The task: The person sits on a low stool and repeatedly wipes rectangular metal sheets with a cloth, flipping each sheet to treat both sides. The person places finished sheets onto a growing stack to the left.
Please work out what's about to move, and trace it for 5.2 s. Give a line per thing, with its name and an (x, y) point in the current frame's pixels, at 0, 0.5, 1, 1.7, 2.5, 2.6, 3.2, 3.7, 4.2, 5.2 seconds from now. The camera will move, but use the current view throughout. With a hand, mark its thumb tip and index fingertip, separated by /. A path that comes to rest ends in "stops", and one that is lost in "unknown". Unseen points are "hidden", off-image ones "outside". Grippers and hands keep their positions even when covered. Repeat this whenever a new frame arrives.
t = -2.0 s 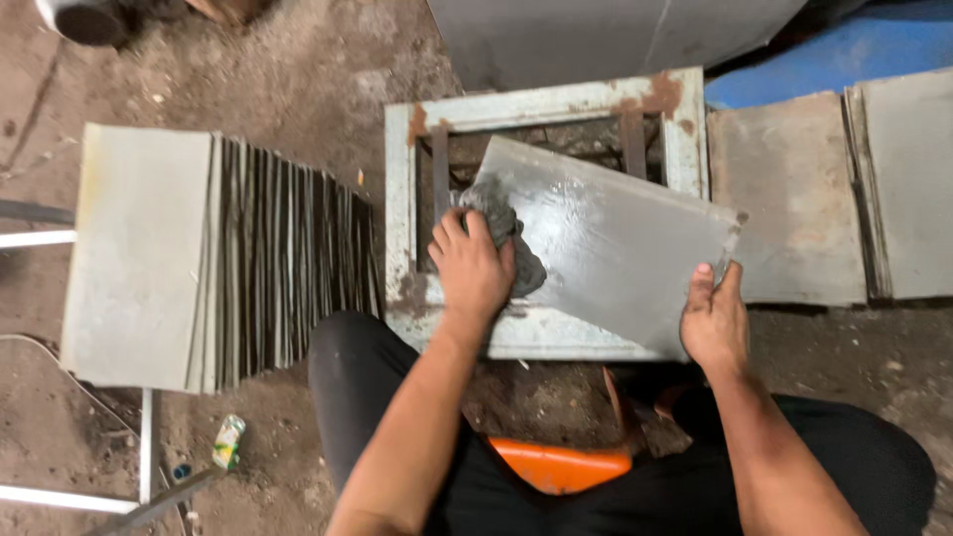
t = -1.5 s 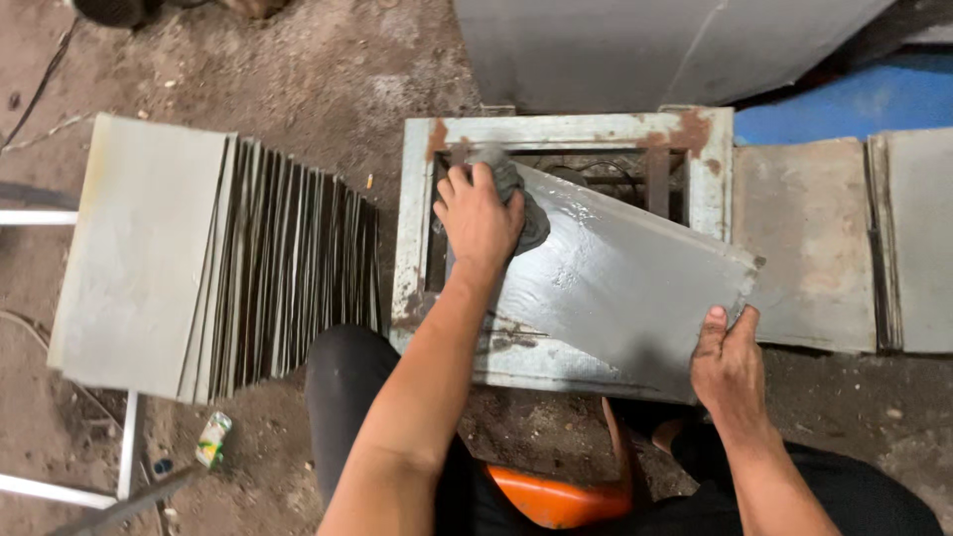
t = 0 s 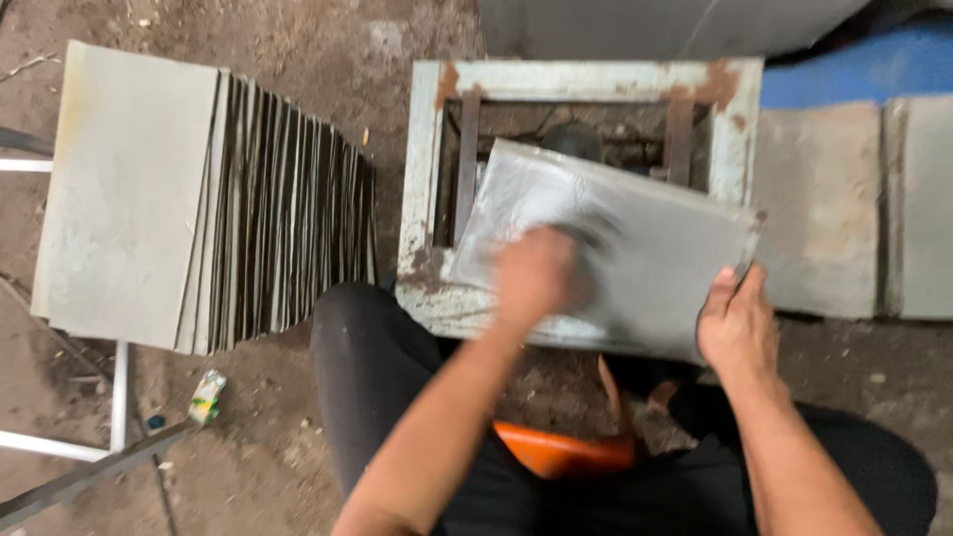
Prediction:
shiny grey metal sheet: (599, 249) (601, 249) (593, 255) (595, 252) (581, 248) (580, 249) (572, 246) (573, 247) (571, 242) (578, 226)
crumpled grey cloth: (558, 265) (574, 284) (662, 222) (488, 202) (567, 251) (659, 274) (723, 215) (733, 178) (721, 209) (700, 246)
left hand: (562, 271)/(554, 250) (556, 298)/(558, 281) (657, 233)/(678, 195) (511, 215)/(496, 189) (501, 307)/(467, 217) stops
right hand: (723, 274)/(748, 267) (720, 276)/(741, 268) (716, 279)/(736, 268) (714, 261)/(743, 252) (557, 250)/(559, 229) (613, 248)/(614, 233) (679, 204)/(697, 198) (716, 172)/(729, 163) (684, 204)/(693, 199) (672, 246)/(698, 223)

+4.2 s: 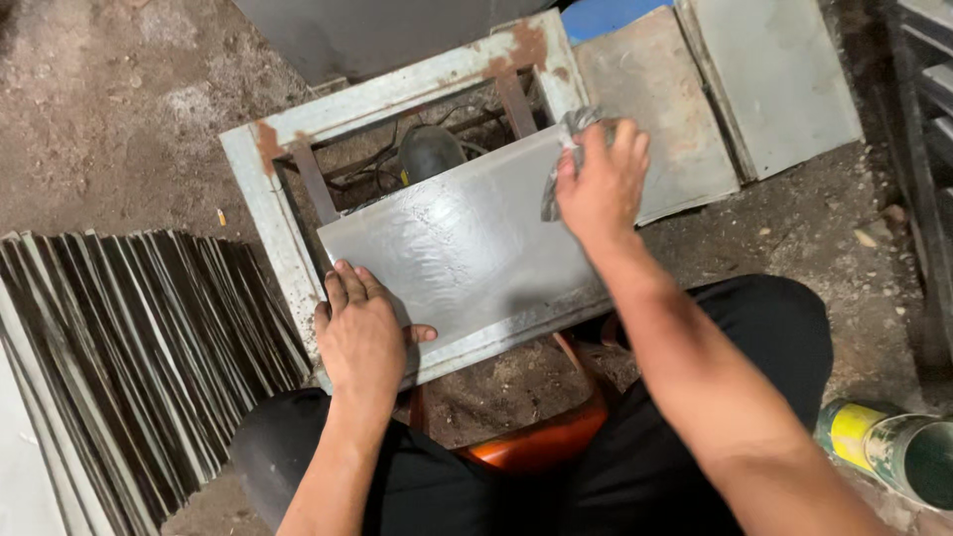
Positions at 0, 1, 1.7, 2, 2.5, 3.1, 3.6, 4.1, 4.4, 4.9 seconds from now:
shiny grey metal sheet: (469, 243) (468, 226) (483, 216) (472, 221) (500, 236) (521, 224) (519, 226) (550, 201) (503, 244) (579, 230)
crumpled grey cloth: (584, 156) (582, 197) (459, 156) (561, 198) (606, 238) (539, 248) (542, 181) (288, 329) (209, 368) (306, 264)
left hand: (434, 336)/(353, 266) (437, 337)/(356, 265) (443, 332)/(364, 262) (442, 333)/(366, 261) (438, 328)/(386, 236) (569, 258)/(565, 233) (562, 203)/(556, 180) (248, 299)/(246, 286) (129, 382)/(144, 333) (255, 251)/(265, 228)
right hand: (552, 165)/(557, 157) (559, 206)/(571, 177) (446, 153)/(450, 154) (530, 211)/(528, 192) (578, 246)/(565, 234) (603, 188)/(642, 166) (602, 197)/(638, 179) (651, 168)/(673, 156) (657, 250)/(609, 263) (704, 307)/(653, 301)

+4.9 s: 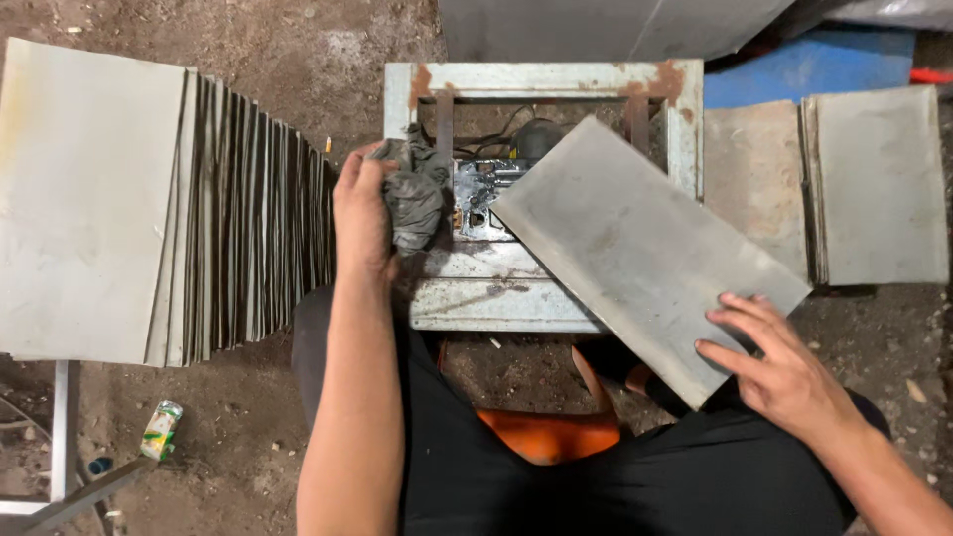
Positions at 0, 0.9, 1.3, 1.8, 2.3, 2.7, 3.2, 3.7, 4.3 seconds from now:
shiny grey metal sheet: (648, 258) (604, 247) (599, 245) (595, 253) (593, 251) (587, 252) (579, 257) (581, 253) (578, 248)
crumpled grey cloth: (411, 191) (481, 222) (599, 328) (624, 323) (658, 238) (630, 216) (573, 208) (518, 244) (543, 218)
left hand: (380, 162)/(391, 149) (524, 240)/(523, 235) (585, 343)/(603, 323) (634, 337)/(644, 321) (660, 249)/(670, 226) (646, 217)/(648, 194) (588, 208)/(579, 177) (538, 240)/(520, 221) (562, 211)/(551, 193)
right hand: (742, 369)/(696, 343) (691, 264)/(715, 258) (692, 261)/(718, 256) (687, 262)/(711, 256) (705, 266)/(710, 256) (705, 261)/(706, 255) (704, 259)/(700, 258) (703, 253)/(705, 256) (697, 254)/(702, 257)

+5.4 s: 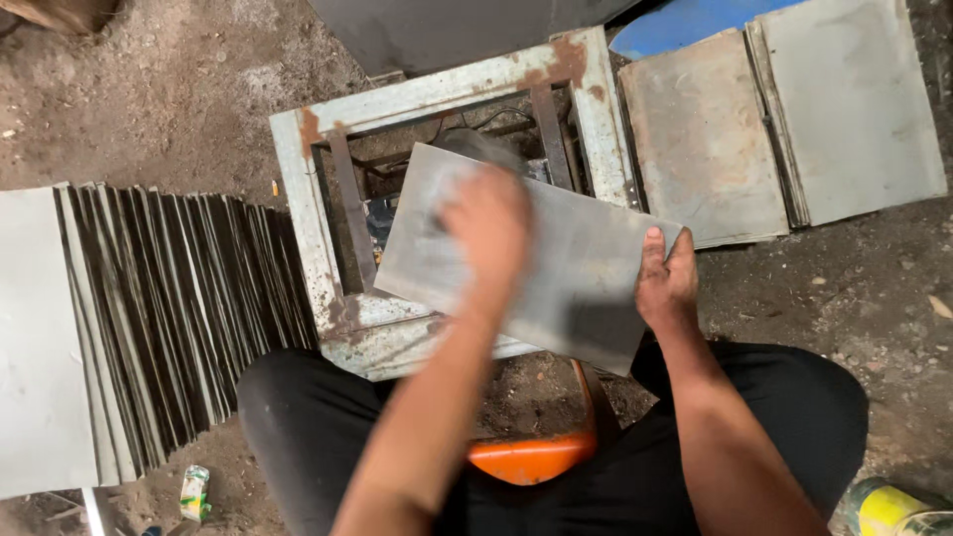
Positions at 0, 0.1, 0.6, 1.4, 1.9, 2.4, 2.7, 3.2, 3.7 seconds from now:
shiny grey metal sheet: (527, 255) (528, 255) (530, 255) (535, 243) (534, 243) (532, 245) (525, 255) (501, 269) (499, 264)
crumpled grey cloth: (484, 191) (577, 271) (516, 290) (545, 292) (588, 281) (607, 217) (380, 182) (494, 251) (644, 214)
left hand: (507, 190)/(483, 170) (586, 260)/(585, 234) (526, 277)/(510, 258) (536, 295)/(543, 285) (587, 284)/(595, 267) (629, 238)/(628, 216) (403, 184)/(389, 167) (446, 298)/(391, 232) (439, 326)/(387, 252)
right hand: (653, 230)/(658, 234) (656, 229)/(660, 231) (654, 223)/(665, 229) (659, 220)/(667, 219) (659, 222)/(668, 217) (662, 225)/(665, 226) (642, 203)/(662, 204) (515, 236)/(544, 208) (610, 222)/(636, 220)

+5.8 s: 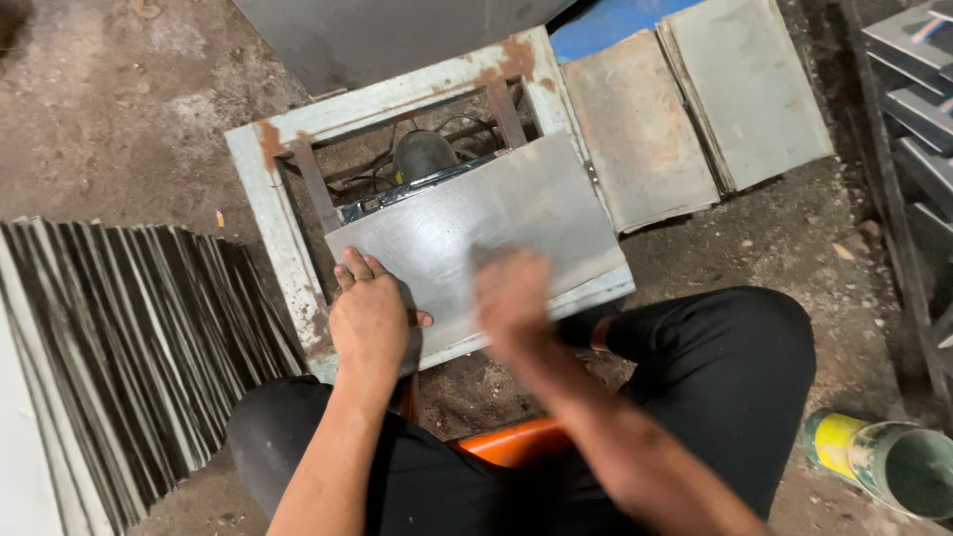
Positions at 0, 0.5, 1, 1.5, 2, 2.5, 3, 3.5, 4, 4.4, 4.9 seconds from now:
shiny grey metal sheet: (476, 247) (479, 244) (476, 247) (492, 240) (495, 232) (490, 231) (491, 236) (489, 235) (578, 199) (711, 241) (396, 327)
crumpled grey cloth: (506, 280) (445, 197) (589, 190) (550, 265) (508, 209) (369, 219) (276, 243) (373, 323) (422, 304) (413, 295) (413, 295)
left hand: (426, 322)/(360, 257) (430, 323)/(364, 256) (412, 291)/(368, 249) (569, 277)/(548, 239) (527, 222)/(501, 184) (394, 186)/(391, 172) (304, 231)/(285, 216) (390, 272)/(352, 270) (446, 257)/(427, 234) (449, 248)/(500, 272) (250, 453)/(256, 423)
right hand: (463, 278)/(481, 277) (446, 208)/(448, 195) (573, 176)/(581, 161) (564, 185)/(599, 159) (566, 191)/(603, 168) (567, 192)/(607, 167) (572, 181)/(605, 170) (593, 225)/(619, 195) (678, 185)/(710, 169) (712, 286)/(732, 271) (547, 181)/(554, 103)

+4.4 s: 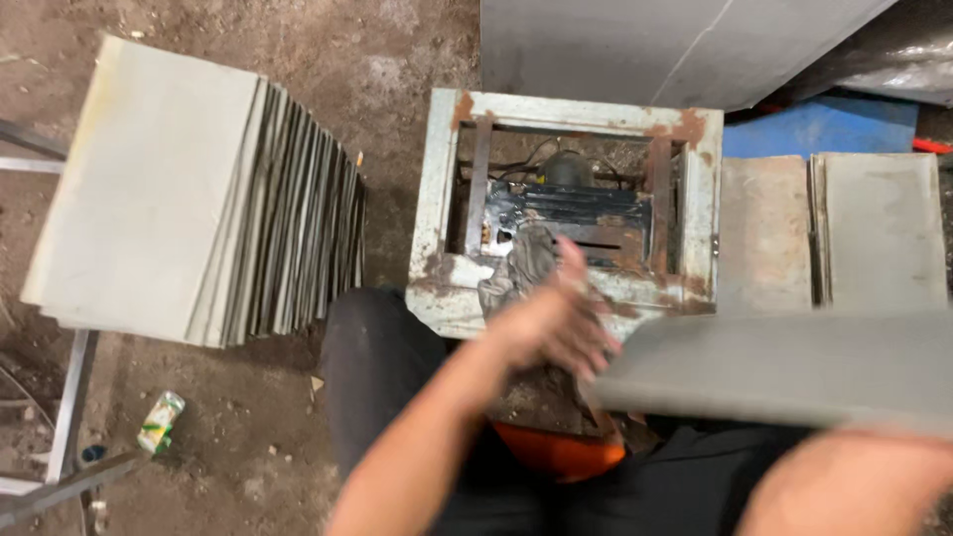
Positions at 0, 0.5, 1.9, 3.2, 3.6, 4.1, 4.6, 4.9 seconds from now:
shiny grey metal sheet: (789, 365) (516, 284) (146, 187) stops
crumpled grey cloth: (521, 271) (521, 271) (521, 271) (534, 269) (536, 266) (495, 248) (680, 311) (520, 243)
stained grey metal sheet: (884, 238) (884, 238) hidden (883, 243) outside (681, 260) (618, 256) (632, 259)
left hand: (569, 251)/(590, 297) (346, 332)/(351, 315) (175, 341)/(171, 377) (540, 284)/(537, 261) (549, 284)/(546, 249) (487, 241)/(473, 222) (685, 339)/(713, 296) (538, 240)/(532, 243)
right hand: (773, 409)/(797, 406) (685, 229)/(717, 171) (405, 105)/(409, 44) (833, 337)/(822, 345) outside (748, 327)/(751, 302) (716, 284)/(710, 284) (700, 289)/(715, 293)

